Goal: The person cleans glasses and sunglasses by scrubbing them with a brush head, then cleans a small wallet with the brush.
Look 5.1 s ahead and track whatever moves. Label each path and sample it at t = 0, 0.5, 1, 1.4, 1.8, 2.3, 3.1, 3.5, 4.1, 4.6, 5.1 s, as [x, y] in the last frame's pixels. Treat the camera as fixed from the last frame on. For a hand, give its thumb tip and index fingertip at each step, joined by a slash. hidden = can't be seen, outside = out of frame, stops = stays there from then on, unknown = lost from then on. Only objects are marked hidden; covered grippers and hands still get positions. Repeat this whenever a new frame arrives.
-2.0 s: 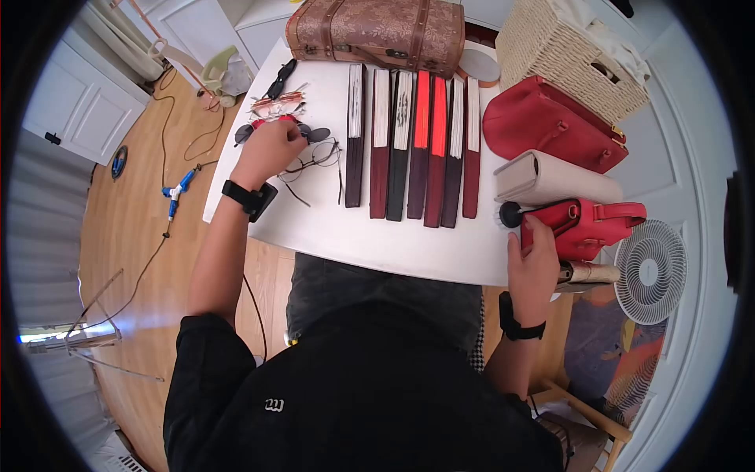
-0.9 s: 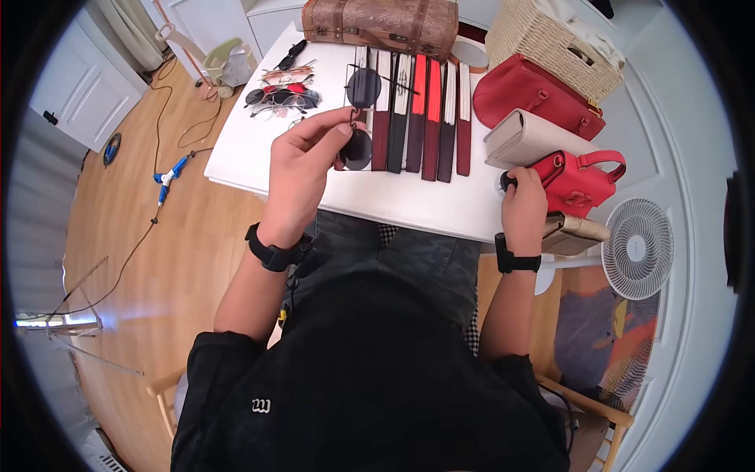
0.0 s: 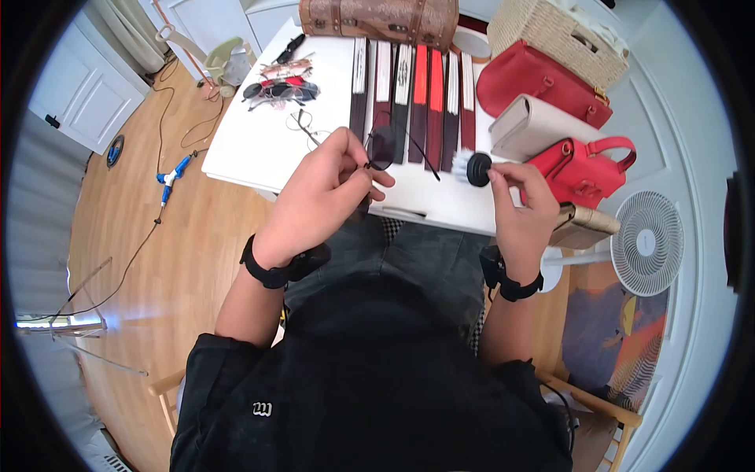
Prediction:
round dark sunglasses: [373, 169] [418, 210] [440, 211] [439, 223] [439, 227] [434, 230] [452, 230] [454, 244] [458, 255] [454, 233] [459, 242]
black brush head with white bristles: [473, 168] [443, 188] [477, 199] [485, 210] [473, 228] [473, 228] [497, 230] [483, 247] [509, 241] [463, 283] [487, 270]
left hand: [366, 172]/[363, 163] [422, 208]/[418, 197] [439, 214]/[440, 193] [445, 229]/[435, 208] [443, 232]/[428, 220] [433, 223]/[426, 222] [449, 237]/[439, 225] [447, 248]/[439, 236] [451, 260]/[442, 247] [443, 236]/[443, 226] [452, 248]/[451, 239]
right hand: [495, 176]/[500, 167] [470, 201]/[477, 194] [466, 222]/[499, 197] [473, 229]/[505, 210] [466, 242]/[494, 221] [460, 245]/[491, 231] [479, 242]/[517, 228] [479, 260]/[508, 238] [495, 257]/[528, 241] [452, 307]/[464, 289] [477, 289]/[493, 271]

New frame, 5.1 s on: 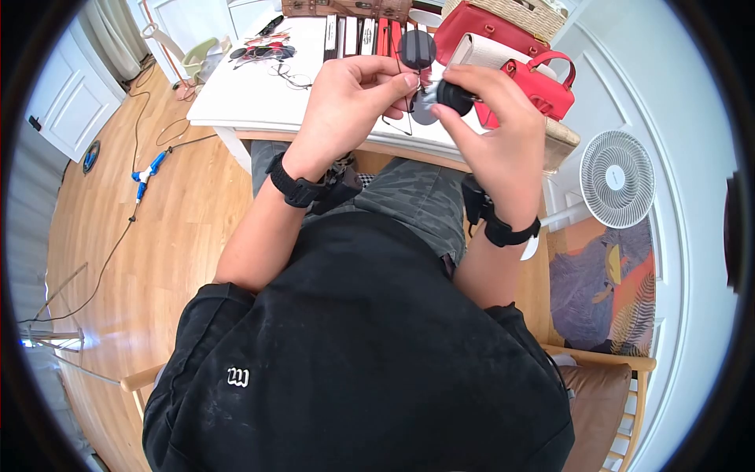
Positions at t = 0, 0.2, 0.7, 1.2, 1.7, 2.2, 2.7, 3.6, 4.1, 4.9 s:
round dark sunglasses: [420, 78] [418, 77] [421, 65] [424, 91] [409, 72] [403, 66] [419, 79] [424, 79] [413, 66] [422, 70]
black brush head with white bristles: [449, 97] [437, 116] [463, 102] [462, 70] [440, 68] [445, 75] [451, 89] [457, 96] [451, 84] [476, 80]
left hand: [415, 77]/[415, 84] [411, 75]/[411, 83] [412, 67]/[415, 68] [416, 67]/[423, 87] [400, 58]/[399, 60] [395, 72]/[400, 53] [410, 88]/[408, 65] [411, 87]/[413, 61] [403, 74]/[404, 48] [411, 81]/[413, 54]
right hand: [445, 113]/[452, 83] [438, 138]/[438, 104] [463, 117]/[473, 87] [488, 64]/[455, 50] [465, 64]/[440, 60] [447, 79]/[444, 63] [459, 85]/[451, 63] [472, 93]/[443, 79] [473, 89]/[455, 69] [492, 85]/[482, 86]

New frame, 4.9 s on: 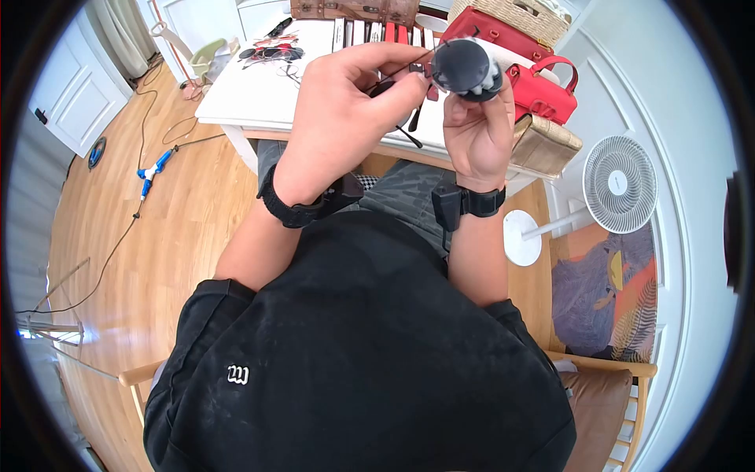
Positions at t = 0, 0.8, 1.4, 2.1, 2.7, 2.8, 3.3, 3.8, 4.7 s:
round dark sunglasses: [427, 71] [399, 34] [400, 36] [247, 19] [360, 59] [351, 53] [243, 65] [242, 93] [253, 95]
black brush head with white bristles: [479, 81] [403, 92] [396, 92] [479, 73] [425, 64] [443, 61] [430, 69] [421, 72] [418, 74]
clear wire-frame eyeglasses: [289, 72] [289, 72] [289, 72] [289, 72] [289, 72] [289, 72] [289, 72] [289, 72] [306, 77]
left hand: [417, 81]/[419, 56] [376, 38]/[399, 17] [371, 35]/[394, 17] [241, 20]/[256, 10] [352, 51]/[367, 48] [342, 44]/[354, 40] [242, 68]/[242, 61] [239, 89]/[238, 79] [302, 74]/[292, 76]
right hand: [494, 87]/[485, 87] [442, 102]/[440, 96] [441, 101]/[437, 97] [513, 85]/[504, 84] [453, 74]/[446, 73] [468, 73]/[461, 71] [456, 75]/[449, 74] [445, 78]/[440, 77] [442, 79]/[437, 78]

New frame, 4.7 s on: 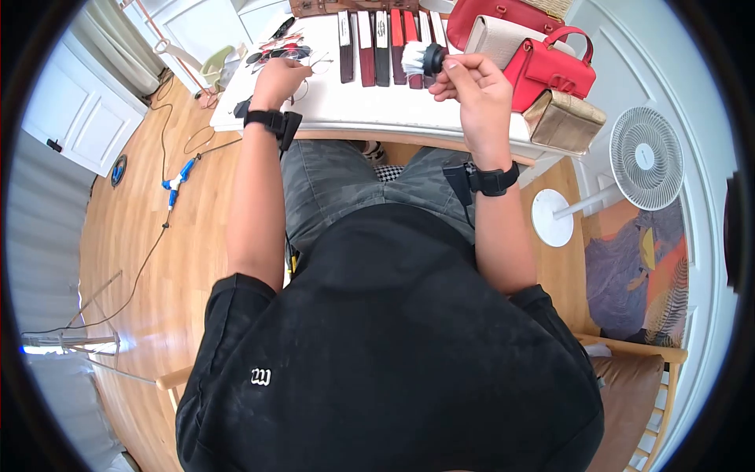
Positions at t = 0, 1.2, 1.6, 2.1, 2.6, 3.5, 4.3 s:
black brush head with white bristles: [425, 59] [435, 47] [446, 42] [469, 57] [485, 45] [483, 45] [485, 64]
clear wire-frame eyeglasses: [306, 78] [417, 88] [417, 78] [431, 88] [438, 90] [436, 82] [442, 87]
left hand: [310, 72]/[301, 75] [418, 63]/[428, 63] [421, 62]/[414, 29] [438, 80]/[440, 38] [443, 86]/[444, 37] [446, 84]/[445, 29] [451, 84]/[453, 36]
right hand: [450, 61]/[445, 61] [452, 63]/[461, 37] [449, 64]/[459, 29] [471, 80]/[482, 42] [481, 74]/[499, 33] [479, 77]/[496, 32] [488, 82]/[500, 42]

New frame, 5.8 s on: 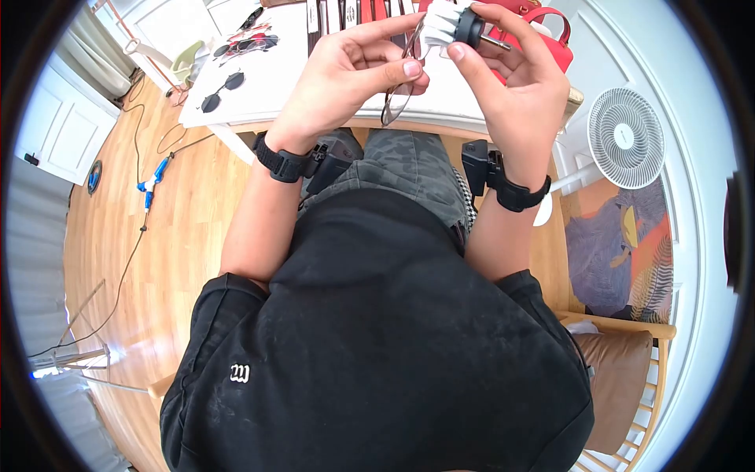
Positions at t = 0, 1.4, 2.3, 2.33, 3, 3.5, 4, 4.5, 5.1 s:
black brush head with white bristles: [457, 26] [405, 62] [411, 67] [415, 59] [427, 43] [438, 35] [453, 33] [442, 50] [445, 51]
clear wire-frame eyeglasses: [407, 71] [381, 41] [378, 44] [381, 44] [372, 30] [384, 33] [406, 48] stops
left hand: [415, 65]/[418, 21] [379, 23]/outside [379, 24]/outside [380, 24]/outside [378, 33]/outside [390, 49]/outside [411, 65]/outside [408, 62]/outside [413, 68]/outside
right hand: [456, 50]/[477, 10] [411, 94]/[409, 45] [427, 86]/[418, 43] [425, 83]/[418, 40] [422, 73]/[429, 25] [431, 58]/[458, 25] [451, 54]/[482, 25] [447, 73]/[475, 39] [455, 77]/[474, 43]

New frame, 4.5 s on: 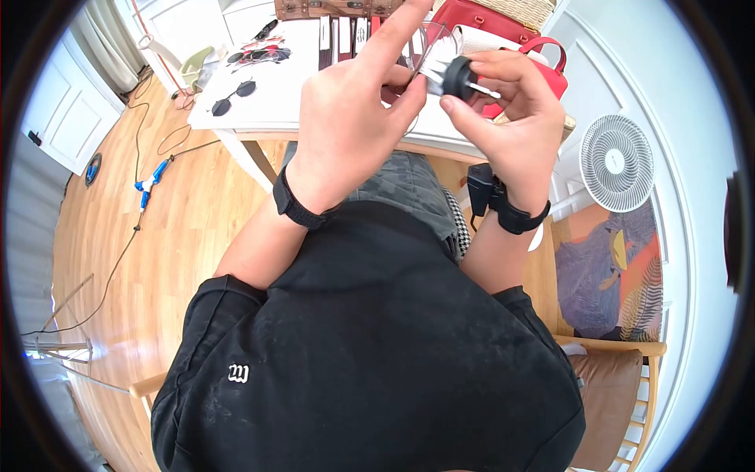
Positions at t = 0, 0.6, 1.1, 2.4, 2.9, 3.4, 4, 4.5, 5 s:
black brush head with white bristles: [451, 74] [453, 75] [455, 77] [467, 72] [464, 73] [493, 70] [513, 93] [493, 102] [503, 88]
clear wire-frame eyeglasses: [421, 67] [423, 71] [426, 77] [431, 79] [431, 75] [427, 71] [424, 85] [421, 86] [418, 68]
left hand: [421, 82]/outside [425, 88]/[440, 0] [430, 93]/[450, 11] [424, 95]/[453, 29] [436, 93]/[455, 20] [424, 83]/[424, 17] [420, 94]/[418, 78] [421, 92]/[412, 80] [371, 21]/[366, 19]
right hand: [453, 95]/[480, 65] [460, 99]/[479, 69] [469, 99]/[487, 69] [471, 97]/[490, 67] [471, 103]/[493, 74] [487, 89]/[510, 60] [475, 87]/[484, 70] [462, 98]/[462, 87] [468, 76]/[473, 71]

